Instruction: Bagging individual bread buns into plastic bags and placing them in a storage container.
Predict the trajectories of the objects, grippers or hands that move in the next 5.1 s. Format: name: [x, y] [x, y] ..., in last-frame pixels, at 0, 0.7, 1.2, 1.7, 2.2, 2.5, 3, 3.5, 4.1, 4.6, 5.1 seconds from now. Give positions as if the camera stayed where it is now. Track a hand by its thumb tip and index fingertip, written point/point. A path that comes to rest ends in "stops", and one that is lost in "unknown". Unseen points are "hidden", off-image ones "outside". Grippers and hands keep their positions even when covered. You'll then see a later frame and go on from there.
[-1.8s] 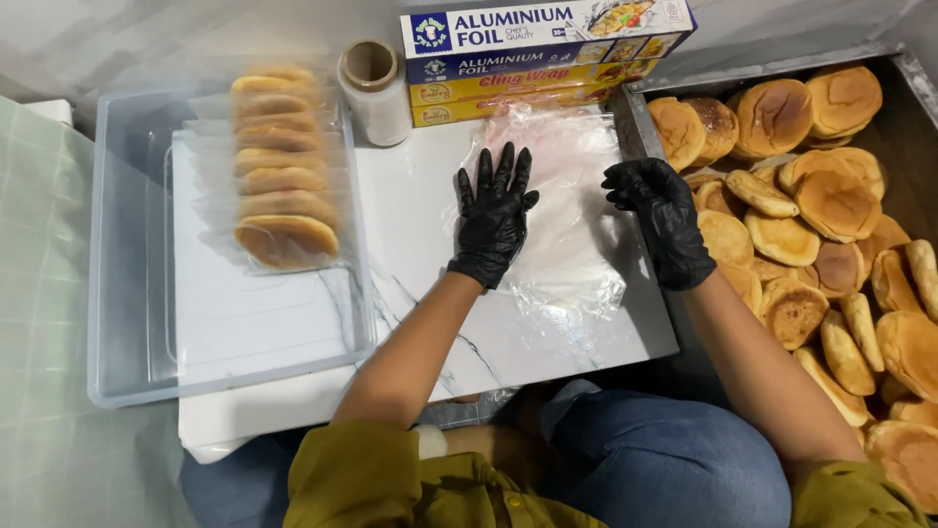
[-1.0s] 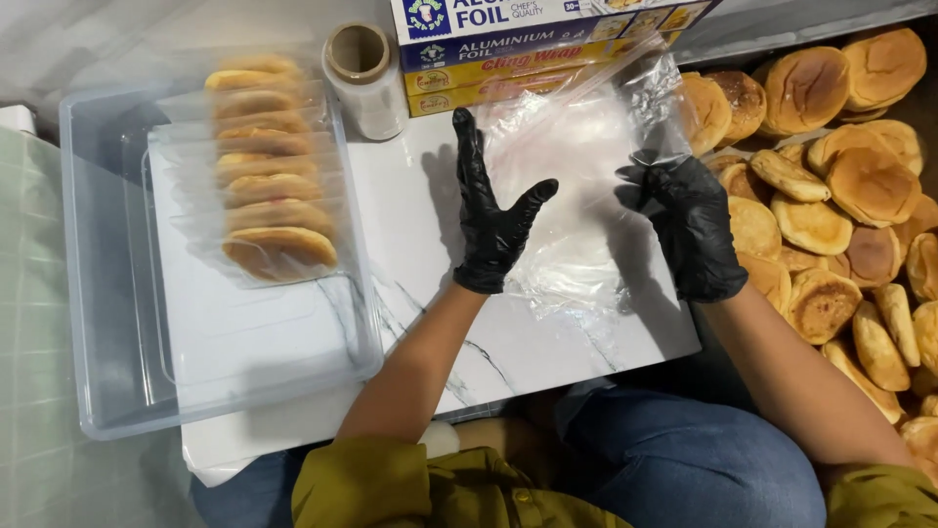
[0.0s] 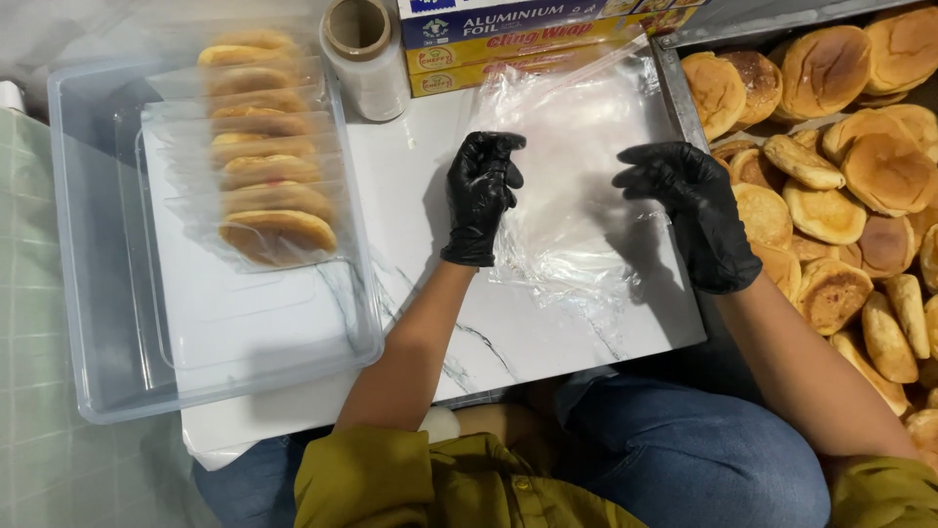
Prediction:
clear zip-top plastic bag: [575, 147] [582, 167] [581, 172] [578, 171] [592, 176] [599, 174] [614, 165] [610, 183] [588, 214] [588, 215] [588, 223]
left hand: [503, 154]/[517, 135] [547, 168]/[524, 147] [513, 157]/[525, 156] [543, 157]/[514, 150] [577, 198]/[567, 168] [572, 183]/[566, 149] [576, 177]/[557, 132] [565, 170]/[557, 161] [565, 166]/[556, 149] [552, 171]/[546, 168] [558, 177]/[557, 169]
right hand: [649, 164]/[635, 154] [601, 195]/[610, 184] [606, 199]/[609, 184] [631, 165]/[659, 133] [609, 255]/[589, 146] [618, 180]/[621, 155] [666, 168]/[665, 147] [664, 151]/[666, 141] [640, 157]/[647, 150] [657, 155]/[670, 150] [672, 168]/[676, 171]

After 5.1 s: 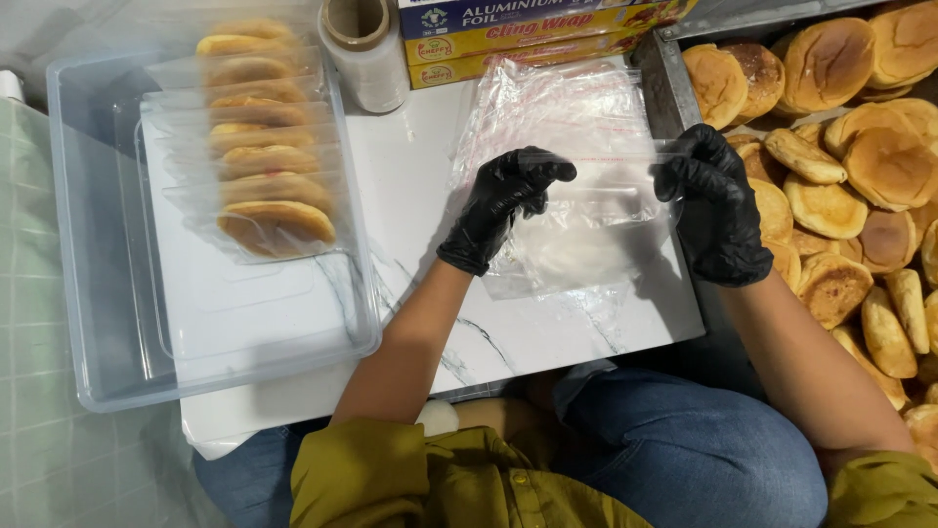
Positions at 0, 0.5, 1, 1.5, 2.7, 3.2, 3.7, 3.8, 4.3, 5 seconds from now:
clear zip-top plastic bag: [589, 217] [589, 217] [608, 184] [607, 189] [584, 230] [588, 233] [586, 247] [592, 246] [586, 250] [592, 254]
round golden bread bun: [891, 167] [891, 167] [891, 167] [891, 167] [891, 167] [891, 167] [891, 167] [891, 167] [884, 166] [849, 97]
left hand: [560, 170]/[560, 163] [540, 174]/[540, 167] [571, 171]/[556, 145] [552, 175]/[556, 164] [536, 165]/[548, 176] [540, 182]/[546, 178] [548, 176]/[554, 195] [552, 173]/[556, 202] [538, 191]/[552, 200] [551, 183]/[564, 198]
right hand: [675, 162]/[679, 166] [665, 164]/[669, 169] [687, 135]/[696, 138] [693, 150]/[701, 141] [667, 142]/[643, 156] [664, 144]/[649, 150] [677, 154]/[690, 123] [750, 149]/[767, 110] [869, 177]/[924, 171] [872, 113]/[879, 90]

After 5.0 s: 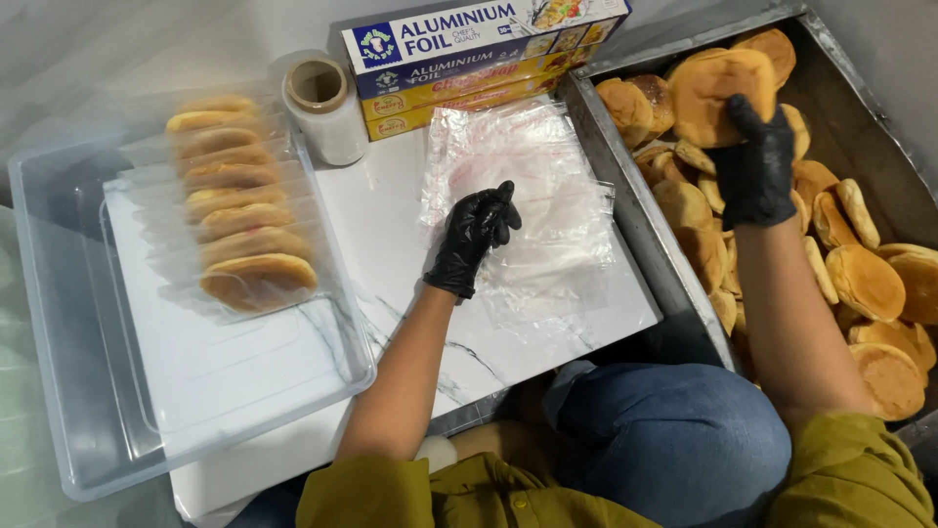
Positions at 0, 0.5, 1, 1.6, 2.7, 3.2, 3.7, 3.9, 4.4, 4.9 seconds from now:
clear zip-top plastic bag: [550, 252] [531, 265] [526, 266] [526, 265] [520, 253] stops
round golden bread bun: [721, 97] [542, 203] [535, 205] [531, 201] [513, 184] [514, 184] [514, 185] [515, 186] [515, 185] [519, 201]
left hand: [503, 196]/[517, 208] [535, 219]/[519, 215] [538, 212]/[521, 225] [529, 210]/[515, 208] [499, 192]/[505, 195] [501, 191]/[509, 197] [503, 192]/[510, 202] [514, 184]/[505, 193] [499, 191]/[510, 196] [506, 191]/[505, 201]
right hand: [740, 106]/[741, 89] [545, 197]/[553, 147] [545, 200]/[553, 146] [521, 247]/[511, 173] [535, 212]/[535, 160] [536, 221]/[530, 169] [535, 217]/[541, 143] [521, 235]/[521, 156] [542, 202]/[561, 130] [537, 223]/[517, 168]

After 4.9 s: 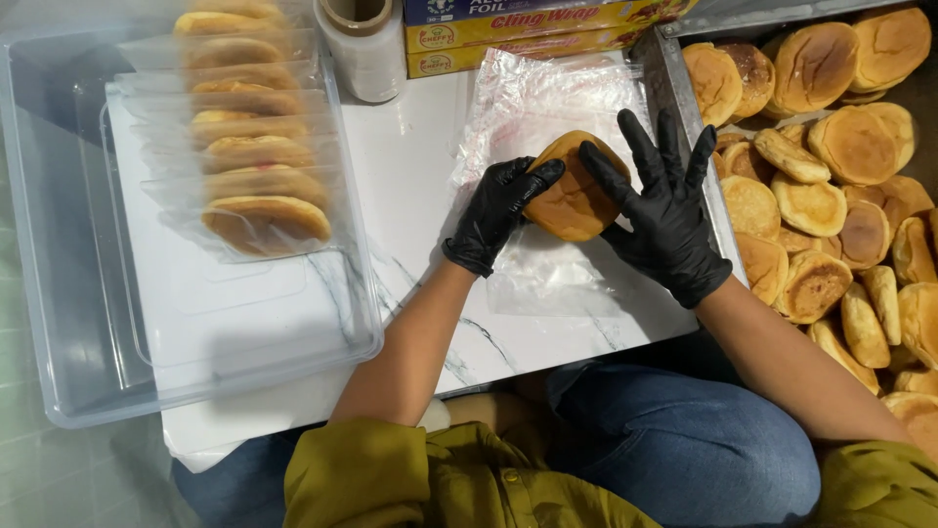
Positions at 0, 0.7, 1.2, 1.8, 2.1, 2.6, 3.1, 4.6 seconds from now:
clear zip-top plastic bag: [557, 249] [577, 239] [563, 249] [560, 250] [577, 244] [578, 245] [568, 271] [576, 250]
round golden bread bun: [576, 186] [651, 138] [603, 191] [588, 191] [625, 170] [697, 123] [645, 145] [605, 212]
left hand: [560, 169]/[556, 181] [560, 176]/[556, 191] [503, 170]/[535, 175] [581, 177]/[570, 168] [592, 189]/[581, 162] [573, 192]/[563, 194] [585, 213]/[578, 227] [586, 182]/[563, 171]
right hand: [587, 212]/[582, 147] [684, 123]/[673, 135] [611, 212]/[602, 184] [587, 243]/[625, 126] [624, 178]/[671, 111] [717, 138]/[711, 103] [673, 160]/[690, 88] [604, 219]/[605, 159]

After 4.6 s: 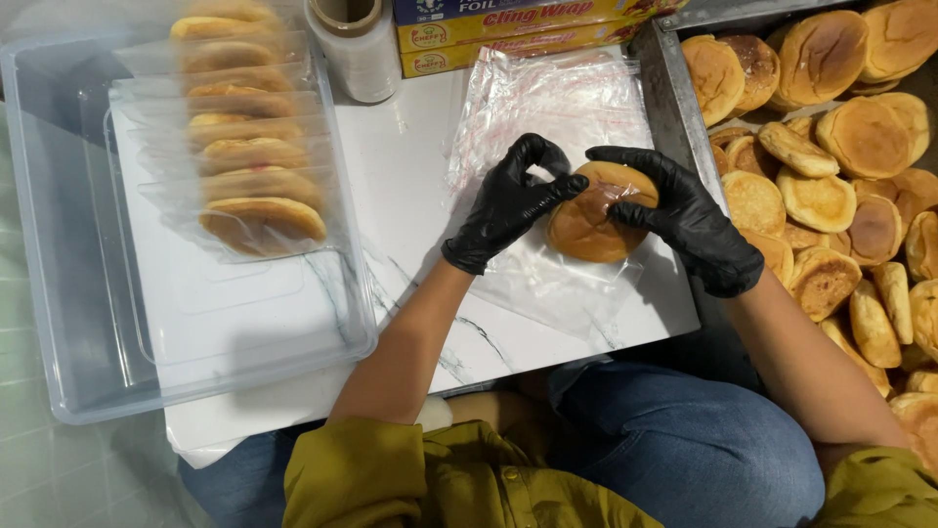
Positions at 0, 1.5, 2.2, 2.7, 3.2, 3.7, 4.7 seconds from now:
clear zip-top plastic bag: [575, 249] [593, 232] [592, 226] [590, 192] [594, 184] [600, 181] [609, 175]
round golden bread bun: [602, 211] [605, 215] [594, 221] [585, 195] [593, 191] [599, 193] [609, 200]
left hand: [584, 182]/[560, 171] [595, 206]/[584, 149] [593, 207]/[585, 147] [579, 182]/[563, 128] [586, 179]/[570, 137] [562, 152]/[571, 135] [596, 203]/[591, 142]
right hand: [600, 218]/[601, 158] [626, 169]/[640, 156] [663, 155]/[677, 121] [658, 163]/[645, 144] [654, 143]/[655, 147] [677, 140]/[678, 150] [699, 145]/[692, 139]

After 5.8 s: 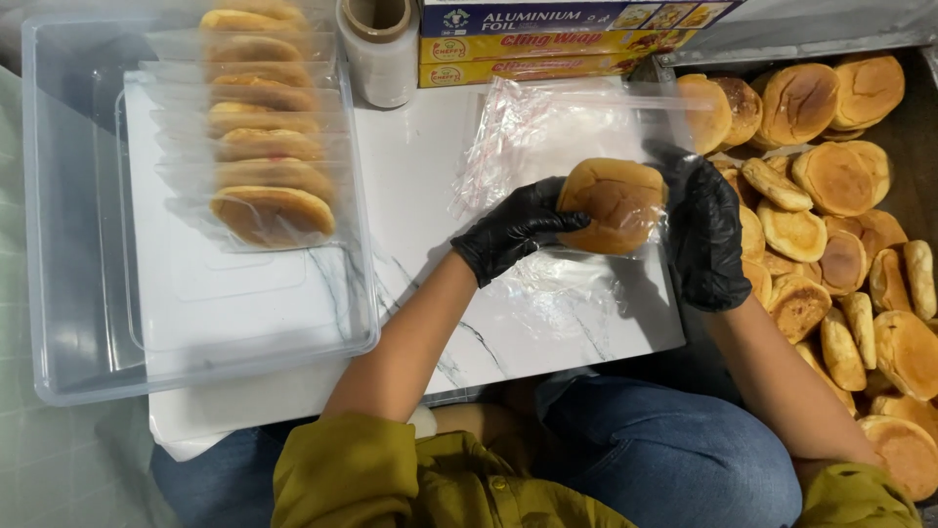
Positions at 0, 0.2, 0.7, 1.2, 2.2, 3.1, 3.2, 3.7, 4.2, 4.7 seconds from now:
clear zip-top plastic bag: [616, 173] [608, 168] [607, 171] [612, 171] [621, 158] [654, 154] [659, 147] [655, 145] [665, 147] [666, 142]
round golden bread bun: [611, 205] [605, 202] [603, 203] [607, 206] [606, 185] [638, 176] [642, 173] [643, 174] [652, 176] [652, 168]
left hand: [583, 222]/[584, 184] [582, 220]/[581, 184] [584, 213]/[576, 176] [587, 214]/[581, 178] [567, 178]/[565, 150] [609, 336]/[601, 307] [607, 353]/[600, 323] [569, 379]/[568, 347] [496, 391]/[502, 360] [497, 444]/[508, 409]
right hand: [688, 162]/[667, 155] [672, 170]/[676, 167] [670, 170]/[680, 171] [675, 175]/[685, 174] [619, 199]/[640, 170] [645, 170]/[672, 185] [659, 173]/[680, 180] [657, 173]/[674, 174] [665, 172]/[682, 169] [666, 169]/[681, 166]

